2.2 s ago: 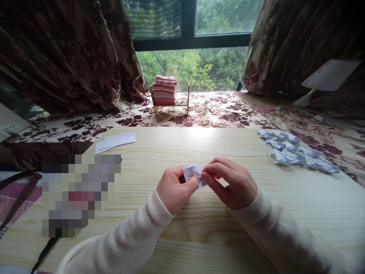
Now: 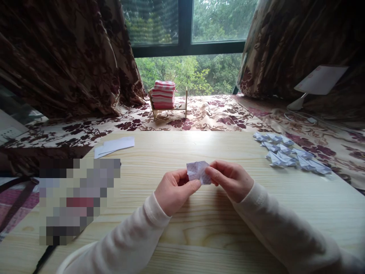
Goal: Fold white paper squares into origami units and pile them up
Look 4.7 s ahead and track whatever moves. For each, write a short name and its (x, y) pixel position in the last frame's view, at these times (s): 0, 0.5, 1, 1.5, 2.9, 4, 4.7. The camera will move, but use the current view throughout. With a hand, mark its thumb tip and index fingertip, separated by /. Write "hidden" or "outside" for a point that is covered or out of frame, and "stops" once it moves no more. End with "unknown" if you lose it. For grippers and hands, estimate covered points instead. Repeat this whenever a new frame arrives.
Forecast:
small folded white paper square with printed text: (198, 172) (194, 177) (193, 167) (206, 173) (201, 177) (199, 176) (203, 183)
left hand: (206, 182)/(205, 184) (206, 179)/(201, 186) (200, 168)/(198, 170) (208, 168)/(206, 174) (209, 178)/(209, 182) (206, 175)/(207, 179) (212, 181)/(214, 189)
right hand: (204, 169)/(210, 180) (200, 176)/(205, 190) (210, 164)/(208, 177) (213, 166)/(214, 174) (207, 169)/(208, 179) (205, 173)/(214, 185) (203, 175)/(207, 184)

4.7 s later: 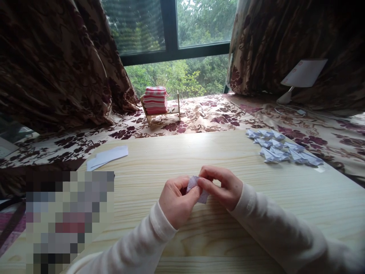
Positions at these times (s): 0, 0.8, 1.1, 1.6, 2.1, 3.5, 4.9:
small folded white paper square with printed text: (197, 189) (195, 177) (200, 183) (198, 191) (195, 172) (196, 179) (199, 246)
left hand: (206, 186)/(208, 195) (194, 175)/(190, 188) (199, 179)/(197, 188) (202, 187)/(199, 195) (201, 180)/(202, 177) (193, 175)/(193, 176) outside/(204, 266)
right hand: (196, 180)/(202, 189) (200, 171)/(199, 174) (197, 175)/(200, 181) (195, 182)/(200, 188) (202, 166)/(200, 174) (198, 173)/(198, 175) outside

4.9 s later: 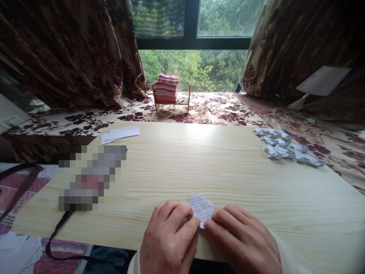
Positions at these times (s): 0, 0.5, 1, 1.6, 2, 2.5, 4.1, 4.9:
left hand: (193, 229)/(204, 223) (193, 227)/(204, 221) (191, 232)/(201, 221) (190, 237)/(202, 226) (187, 241)/(203, 229) (191, 241)/(204, 228) (187, 237)/(204, 227) (190, 231)/(203, 222)
right hand: (212, 231)/(204, 231) (207, 215)/(207, 227) (205, 212)/(209, 222) (205, 215)/(210, 221) (206, 216)/(211, 221) (217, 215)/(214, 225) (208, 211)/(210, 224) (216, 232)/(203, 218)

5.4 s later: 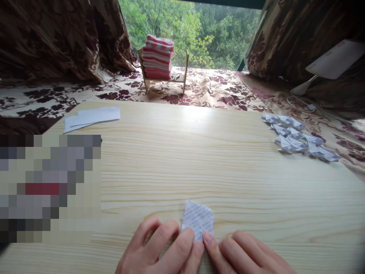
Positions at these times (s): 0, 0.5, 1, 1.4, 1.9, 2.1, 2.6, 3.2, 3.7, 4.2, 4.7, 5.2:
small folded white paper square with printed text: (198, 222) (198, 222) (200, 230) (200, 233) (202, 229) (201, 222) (197, 217) (198, 222) (198, 223) (195, 224) (195, 227) (195, 229)

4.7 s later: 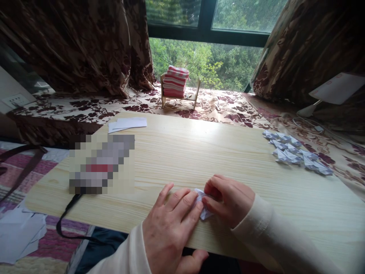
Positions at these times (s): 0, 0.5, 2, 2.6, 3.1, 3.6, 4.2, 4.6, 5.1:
left hand: (209, 250)/(208, 205) (207, 251)/(206, 206) (194, 197)/(201, 194) (196, 195)/(200, 196) (196, 197)/(201, 196) (194, 196)/(200, 196) (195, 196)/(200, 197) (193, 196)/(199, 196) (188, 198)/(198, 193)
right hand: (207, 196)/(209, 198) (207, 198)/(205, 199) (214, 211)/(201, 201) (215, 216)/(202, 203) (223, 218)/(208, 202) (229, 220)/(212, 209) (229, 219)/(212, 209) (218, 214)/(202, 202) (222, 212)/(204, 204)

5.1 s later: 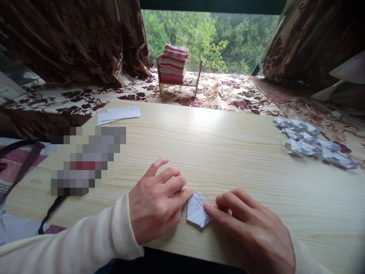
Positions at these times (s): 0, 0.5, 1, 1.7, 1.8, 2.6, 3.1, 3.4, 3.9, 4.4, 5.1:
small folded white paper square with printed text: (198, 209) (206, 213) (202, 207) (200, 202) (200, 200) (197, 198) (197, 197) (197, 197) (199, 199) (199, 197) (206, 204)
left hand: (185, 200)/(196, 194) (192, 213)/(201, 205) (192, 215)/(198, 206) (197, 210)/(195, 206) (197, 210)/(196, 207) (192, 210)/(197, 206) (191, 207)/(197, 204) (188, 209)/(199, 201) (190, 214)/(199, 204) (190, 214)/(199, 206) (197, 225)/(208, 209)
right hand: (224, 219)/(203, 207) (235, 224)/(217, 206) (217, 217)/(209, 210) (208, 217)/(206, 218) (209, 210)/(207, 214) (208, 199)/(207, 207) (206, 195)/(206, 205) (204, 193)/(205, 206) (217, 202)/(205, 193) (218, 223)/(202, 201) (217, 198)/(212, 190)

